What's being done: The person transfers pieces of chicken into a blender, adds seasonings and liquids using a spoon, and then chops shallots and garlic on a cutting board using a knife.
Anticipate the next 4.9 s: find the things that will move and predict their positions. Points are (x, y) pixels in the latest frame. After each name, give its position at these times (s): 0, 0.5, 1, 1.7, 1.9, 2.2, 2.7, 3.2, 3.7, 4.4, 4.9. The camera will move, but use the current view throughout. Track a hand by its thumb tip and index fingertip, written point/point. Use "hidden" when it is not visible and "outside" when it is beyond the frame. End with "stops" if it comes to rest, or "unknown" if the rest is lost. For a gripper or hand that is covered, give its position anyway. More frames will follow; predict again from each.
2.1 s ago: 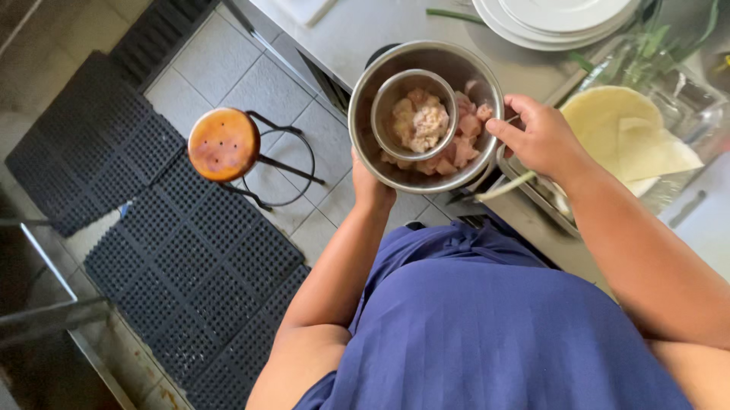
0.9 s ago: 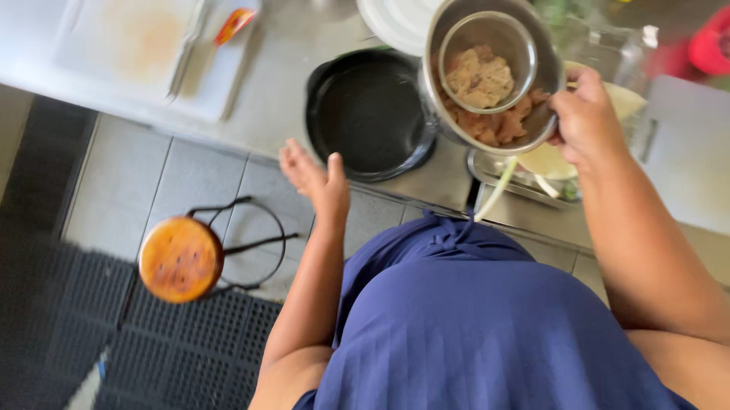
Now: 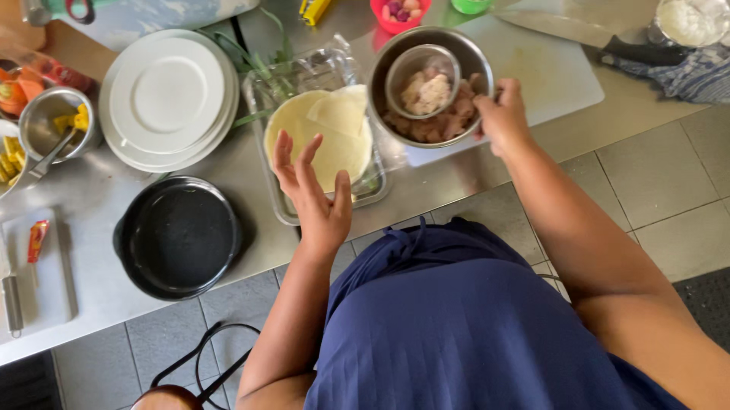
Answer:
large steel bowl: (431, 88) (403, 106) stops
small steel bowl: (423, 82) (409, 96) stops
metal spoon: hidden outside outside (533, 98) (515, 101) (512, 83) stops
left hand: (341, 175)/(318, 141) (415, 165)/(401, 131) (385, 184)/(366, 157) (422, 158)/(417, 133) (445, 152)/(446, 128) (518, 122)/(526, 97) (551, 17)/outside (551, 14)/outside (546, 13)/outside (562, 31)/outside (557, 36)/outside
right hand: (477, 96)/(494, 83) outside outside (582, 101)/(575, 102) (556, 111)/(556, 105) (628, 63)/(624, 53) outside outside outside (711, 70)/(726, 60) outside

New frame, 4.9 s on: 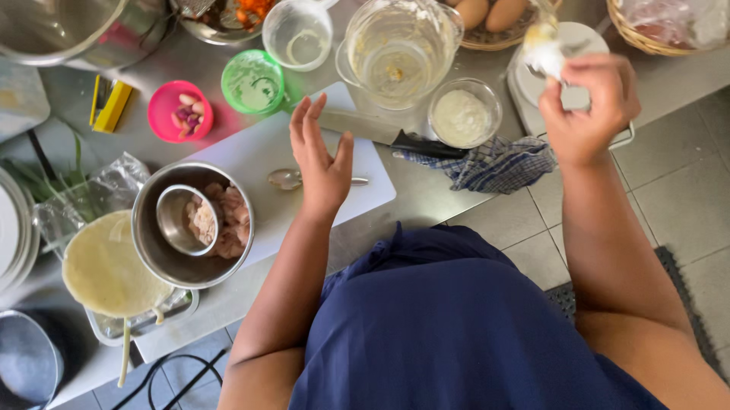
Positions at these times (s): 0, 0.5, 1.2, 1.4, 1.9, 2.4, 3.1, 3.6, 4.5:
small steel bowl: (188, 220) (188, 220) (188, 220) (188, 220) (188, 220) (189, 211) (172, 236) (191, 261) (303, 74)
metal spoon: (306, 180) (306, 180) (306, 180) (306, 180) (306, 180) (306, 180) (306, 180) (309, 180) (329, 53)
white blender blade: (545, 52) (419, 52) (409, 65) (408, 62) (388, 68) stops
pale minced chicken portion: (202, 220) (202, 220) (202, 220) (202, 220) (202, 220) (203, 215) (188, 242) (204, 266) (310, 88)
left hand: (347, 135)/(321, 97) (344, 143)/(314, 103) (346, 147)/(311, 110) (340, 158)/(306, 120) (228, 265)/(213, 252) (182, 290)/(157, 277) (172, 225)/(163, 211) (176, 257)/(172, 238) (284, 77)/(270, 61)
right hand: (556, 79)/(570, 78) (431, 44)/(440, 33) (415, 52)/(436, 44) (418, 40)/(443, 30) (332, 93)/(331, 84) (228, 177)/(226, 154) (239, 166)/(231, 149) (331, 183)/(334, 177) (408, 36)/(387, 39)

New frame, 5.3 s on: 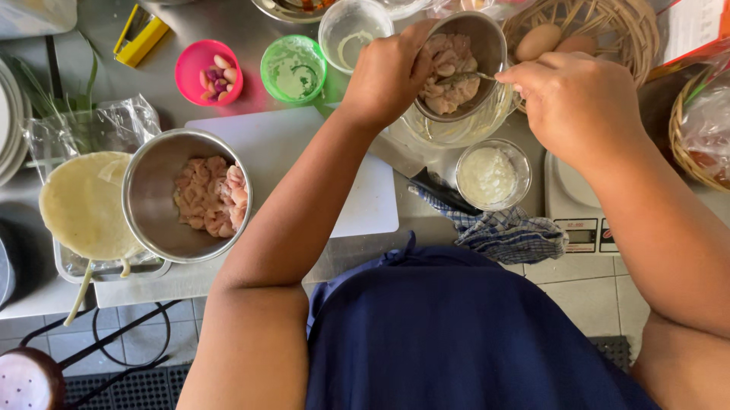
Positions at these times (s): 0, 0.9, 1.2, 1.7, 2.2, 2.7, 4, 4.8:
small steel bowl: (459, 66) (459, 61) (458, 59) (462, 64) (461, 63) (460, 62) (428, 68) (366, 68)
metal spoon: (479, 76) (495, 90) (507, 101) (510, 55) (489, 86) (506, 108) (514, 95) (506, 95)
pale minced chicken portion: (448, 73) (448, 67) (449, 69) (451, 79) (451, 112) (453, 124) stops
left hand: (424, 52)/(432, 21) (426, 50)/(432, 17) (425, 49)/(433, 12) (428, 49)/(434, 18) (424, 47)/(436, 10) (424, 46)/(429, 21) (390, 64)/(387, 33) (330, 81)/(321, 61)
right hand: (518, 86)/(503, 80) (534, 101)/(522, 101) (553, 111)/(535, 108) (562, 77)/(539, 73) (532, 100)/(511, 100) (553, 117)/(530, 113) (557, 108)/(540, 102) (546, 116)/(533, 101)

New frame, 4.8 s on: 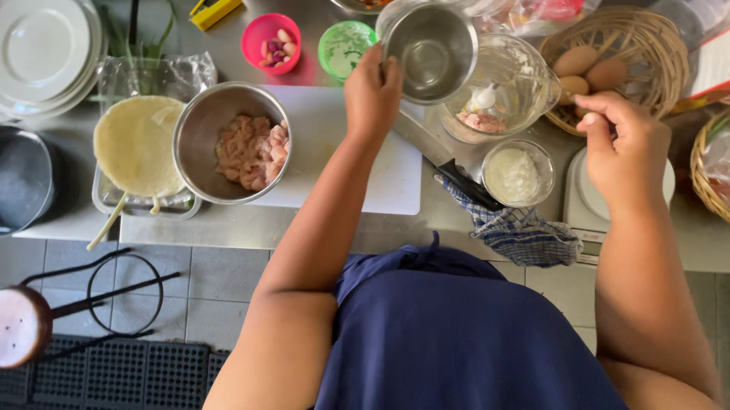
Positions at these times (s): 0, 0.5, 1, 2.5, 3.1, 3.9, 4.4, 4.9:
large steel bowl: (232, 143) (232, 143) (232, 143) (458, 2) outside outside stops
small steel bowl: (430, 54) (364, 76) stops
metal spoon: (561, 93) (525, 91) (380, 140) (531, 38) (560, 8) (564, 35) (553, 30) (553, 41)
pink raw chicken chunks: (251, 150) (251, 150) (251, 150) (446, 4) outside outside outside (518, 6)
left hand: (393, 62)/(388, 44) (355, 148)/(329, 130) (217, 175)/(192, 170) outside outside outside outside outside
right hand: (596, 120)/(586, 103) (549, 124)/(544, 111) (409, 157)/(392, 142) (561, 71)/(551, 54) (594, 37)/(576, 24) (611, 63)/(579, 52) (585, 55)/(566, 44) (590, 76)/(566, 59)

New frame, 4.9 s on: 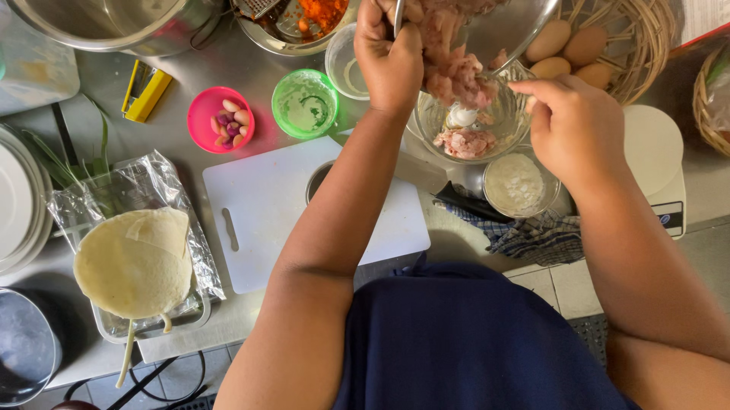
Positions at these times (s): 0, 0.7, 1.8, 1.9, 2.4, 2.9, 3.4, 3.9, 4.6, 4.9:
metal spoon: (497, 77) (517, 52) (528, 73) (540, 79) (559, 88) (557, 78) (564, 53) (485, 62) (490, 65) (482, 88)
pink raw chicken chunks: (452, 55) (453, 42) (473, 54) (478, 55) (474, 48) (473, 45) (474, 44) (472, 58) (470, 9) (474, 4)
left hand: (410, 25)/(404, 22) (416, 23)/(410, 24) (420, 24)/(410, 27) (421, 24)/(411, 28) (413, 26)/(403, 31) (413, 25)/(402, 32) (415, 29)/(404, 33) (410, 39)/(398, 39) (399, 53)/(391, 63) (401, 60)/(394, 63)
right hand: (544, 101)/(516, 92) (565, 77)/(544, 67) (578, 98)/(555, 85) (589, 100)/(563, 90) (611, 105)/(589, 91) (588, 91)/(571, 81) (610, 85)/(583, 63) (528, 98)/(503, 76) (538, 100)/(512, 81) (526, 111)/(502, 96)

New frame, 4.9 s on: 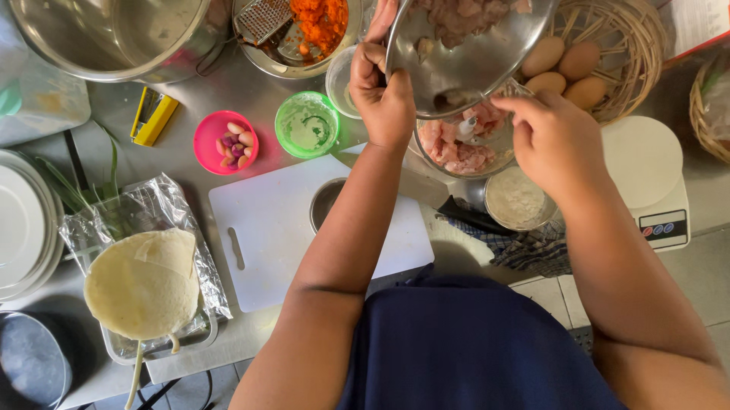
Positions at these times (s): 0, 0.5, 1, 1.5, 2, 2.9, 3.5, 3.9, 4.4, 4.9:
large steel bowl: (470, 41) (472, 43) (476, 45) (480, 50) (487, 56) (492, 56) (490, 55) (489, 48) (481, 39) (429, 34)
metal spoon: (477, 97) (520, 7) (533, 37) (512, 96) (506, 130) (495, 116) (524, 135) (483, 76) (506, 86) (521, 104)
pink raw chicken chunks: (465, 17) (467, 21) (454, 85) (454, 92) (453, 107) (462, 122) (464, 127) (465, 135) stops
left hand: (398, 73)/(391, 76) (400, 66)/(392, 72) (411, 52)/(391, 73) (405, 73)/(393, 83) (409, 72)/(402, 84) (411, 79)/(402, 88) (410, 83)/(402, 90) (411, 72)/(408, 79) (408, 60)/(403, 66) (377, 60)/(367, 73)
right hand: (521, 118)/(497, 103) (550, 59)/(527, 17) (565, 93)/(544, 57) (550, 136)/(525, 106) (556, 162)/(524, 139) (547, 150)/(516, 125) (579, 167)/(548, 148) (520, 110)/(499, 86) (555, 115)/(526, 99) (555, 132)/(532, 115)

